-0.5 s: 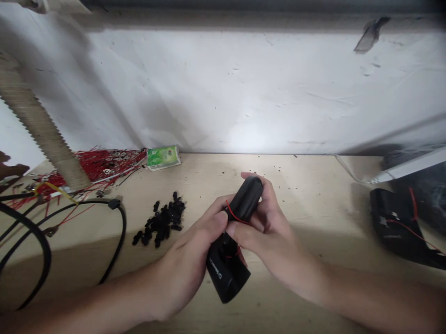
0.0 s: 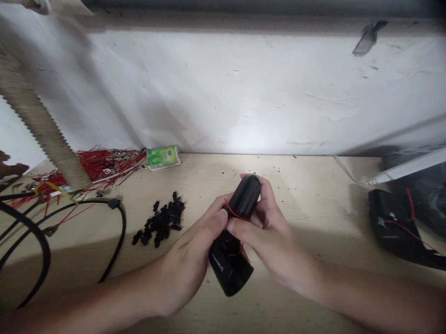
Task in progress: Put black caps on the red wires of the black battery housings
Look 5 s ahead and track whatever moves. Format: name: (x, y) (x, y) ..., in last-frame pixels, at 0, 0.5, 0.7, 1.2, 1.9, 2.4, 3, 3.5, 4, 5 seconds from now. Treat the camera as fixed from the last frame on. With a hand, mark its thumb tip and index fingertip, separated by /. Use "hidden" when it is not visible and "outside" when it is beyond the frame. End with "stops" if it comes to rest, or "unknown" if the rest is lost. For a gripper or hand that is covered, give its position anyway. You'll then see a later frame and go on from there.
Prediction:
black battery housing with red wires: (235, 234) (247, 193) (243, 202) (238, 225) (238, 217) (237, 219) (237, 211) (234, 218) (231, 213) (228, 217)
left hand: (223, 210)/(246, 196) (194, 174)/(199, 171) (228, 196)/(225, 193) (230, 206)/(242, 208) (225, 200)/(240, 202) (225, 206)/(239, 205) (222, 201)/(239, 213) (224, 199)/(238, 217) (219, 196)/(243, 213) (218, 197)/(236, 194)
right hand: (223, 222)/(241, 188) (237, 187)/(255, 169) (233, 197)/(246, 175) (227, 220)/(239, 188) (230, 220)/(242, 191) (226, 219)/(241, 192) (239, 193)/(243, 190) (232, 208)/(239, 199) (237, 203)/(251, 174) (236, 212)/(252, 188)

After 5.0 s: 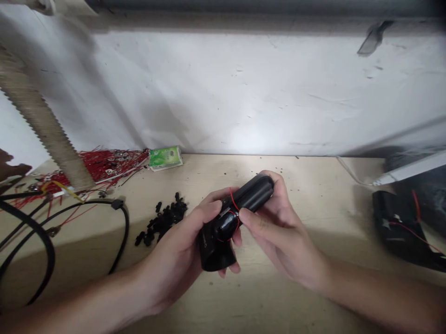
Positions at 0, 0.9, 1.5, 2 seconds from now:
left hand: (221, 198)/(238, 195) (216, 198)/(222, 203) (217, 202)/(223, 207) (239, 221)/(232, 203)
right hand: (240, 213)/(256, 189) (230, 212)/(230, 198) (228, 218)/(230, 199) (238, 210)/(250, 178)

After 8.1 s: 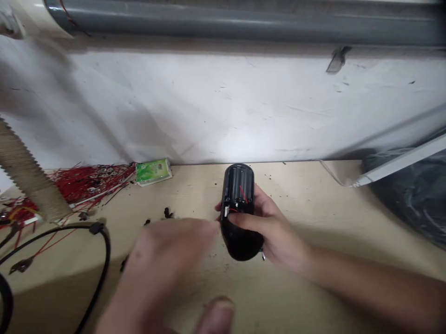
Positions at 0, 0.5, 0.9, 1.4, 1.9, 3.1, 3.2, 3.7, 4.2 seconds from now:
small black cap: hidden hidden hidden (180, 218) (205, 217) (210, 222) stops
right hand: (227, 218)/(230, 195) (229, 210)/(234, 192) (229, 208)/(234, 189) (229, 208)/(234, 190) (229, 208)/(234, 189) (228, 208)/(233, 191) (228, 208)/(233, 191) (227, 209)/(233, 192) (229, 204)/(232, 190)

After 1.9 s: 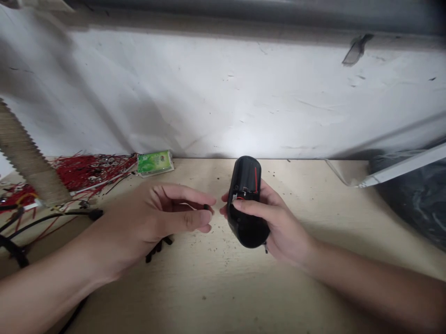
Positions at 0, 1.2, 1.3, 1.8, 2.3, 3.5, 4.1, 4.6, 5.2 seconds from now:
black battery housing with red wires: (247, 202) (247, 202) (246, 203) (247, 202) (245, 203) (243, 209) (238, 216) (239, 214) (243, 226)
small black cap: (208, 210) (212, 215) (212, 215) (211, 214) (213, 214) (213, 203) (219, 211) hidden hidden
left hand: (218, 215)/(217, 203) (219, 219)/(224, 207) (220, 219)/(225, 208) (221, 220)/(222, 210) (224, 215)/(226, 215) (228, 211)/(224, 200) (228, 217)/(223, 216) (225, 214)/(232, 206) (242, 228)/(238, 215)
right hand: (232, 202)/(237, 183) (231, 201)/(236, 185) (231, 201)/(236, 185) (230, 203)/(236, 187) (233, 198)/(235, 184) (228, 209)/(235, 186) (224, 217)/(231, 190) (223, 213)/(233, 187) (237, 221)/(232, 191)

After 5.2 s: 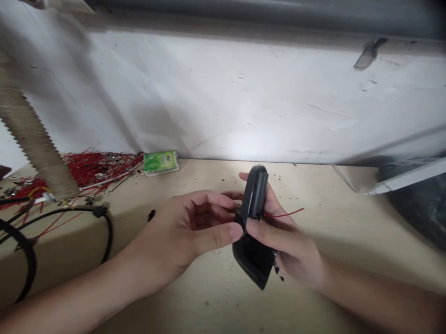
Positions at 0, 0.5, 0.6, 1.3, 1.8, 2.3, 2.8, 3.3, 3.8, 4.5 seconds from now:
black battery housing with red wires: (252, 228) (241, 236) (241, 237) (242, 239) (240, 238) (234, 228) (216, 215) (223, 226) (230, 232) (220, 223)
left hand: (251, 230)/(246, 216) (258, 241)/(261, 218) (258, 244)/(263, 216) (258, 252)/(249, 223) (261, 260)/(249, 226) (238, 213)/(253, 210) (211, 184)/(231, 237) (226, 190)/(247, 221) (231, 209)/(252, 231) (218, 197)/(239, 219)
right hand: (245, 223)/(240, 192) (241, 229)/(226, 188) (240, 231)/(224, 188) (237, 277)/(218, 202) (234, 269)/(221, 191) (236, 220)/(226, 189) (233, 229)/(245, 178) (226, 224)/(250, 172) (223, 227)/(248, 190) (232, 223)/(246, 175)

